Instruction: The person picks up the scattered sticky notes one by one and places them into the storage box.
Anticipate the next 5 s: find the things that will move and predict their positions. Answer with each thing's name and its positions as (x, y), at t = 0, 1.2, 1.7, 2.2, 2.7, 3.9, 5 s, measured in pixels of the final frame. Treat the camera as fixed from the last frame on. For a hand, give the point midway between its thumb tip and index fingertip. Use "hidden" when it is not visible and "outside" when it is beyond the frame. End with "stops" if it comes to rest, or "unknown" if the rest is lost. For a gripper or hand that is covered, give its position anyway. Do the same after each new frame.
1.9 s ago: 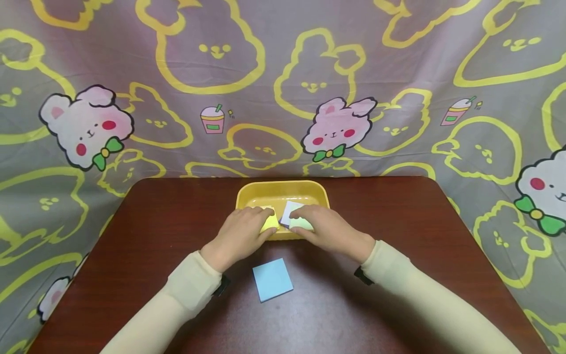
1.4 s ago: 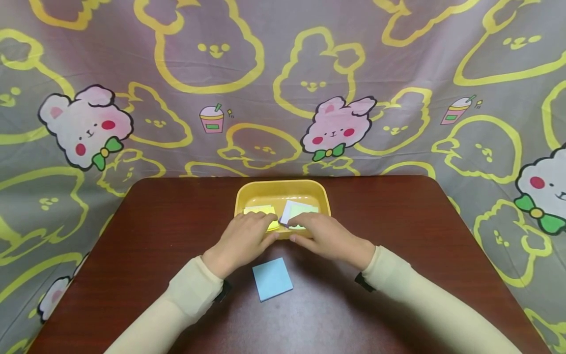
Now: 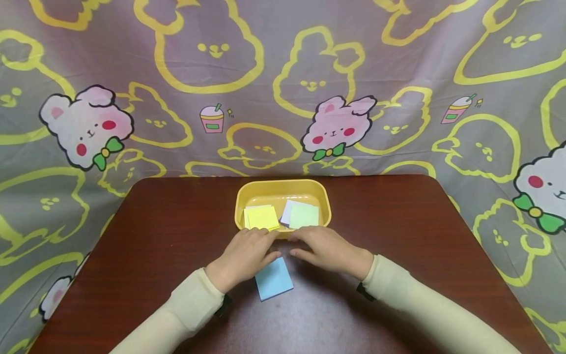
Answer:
blue sticky note pad: (273, 278) (273, 278) (273, 278) (275, 278) (274, 279) (272, 275) (272, 267)
left hand: (280, 246) (275, 262) (275, 267) (275, 269) (275, 268) (272, 259) (276, 255)
right hand: (289, 248) (287, 260) (287, 261) (287, 262) (287, 261) (287, 258) (288, 254)

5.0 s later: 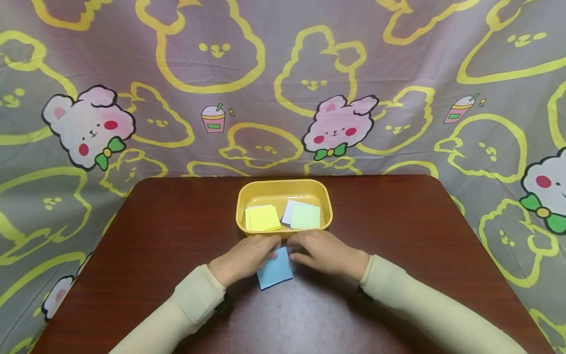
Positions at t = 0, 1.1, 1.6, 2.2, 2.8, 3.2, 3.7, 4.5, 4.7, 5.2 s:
blue sticky note pad: (273, 267) (274, 261) (272, 257) (268, 250) (267, 242) (266, 235) (267, 230) (268, 221) (269, 219) (268, 213)
left hand: (277, 256) (277, 249) (274, 245) (271, 239) (267, 231) (265, 223) (265, 217) (267, 207) (267, 205) (267, 200)
right hand: (289, 254) (288, 246) (288, 243) (287, 236) (287, 232) (288, 229) (289, 226) (292, 220) (292, 218) (294, 215)

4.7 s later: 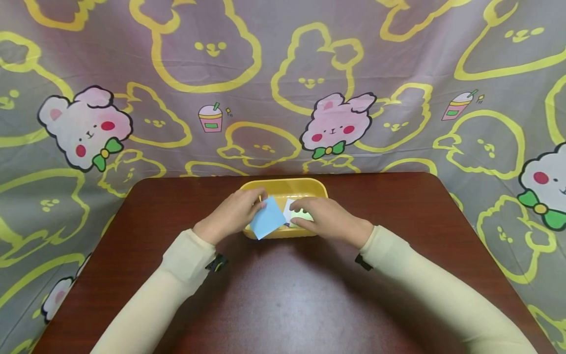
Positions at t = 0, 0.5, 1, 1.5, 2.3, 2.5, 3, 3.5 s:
blue sticky note pad: (267, 218) (267, 212) (268, 210) (269, 207) (273, 210) stops
left hand: (265, 204) (265, 199) (267, 195) (269, 194) (273, 197) stops
right hand: (291, 217) (293, 214) (293, 211) (294, 211) (292, 206) stops

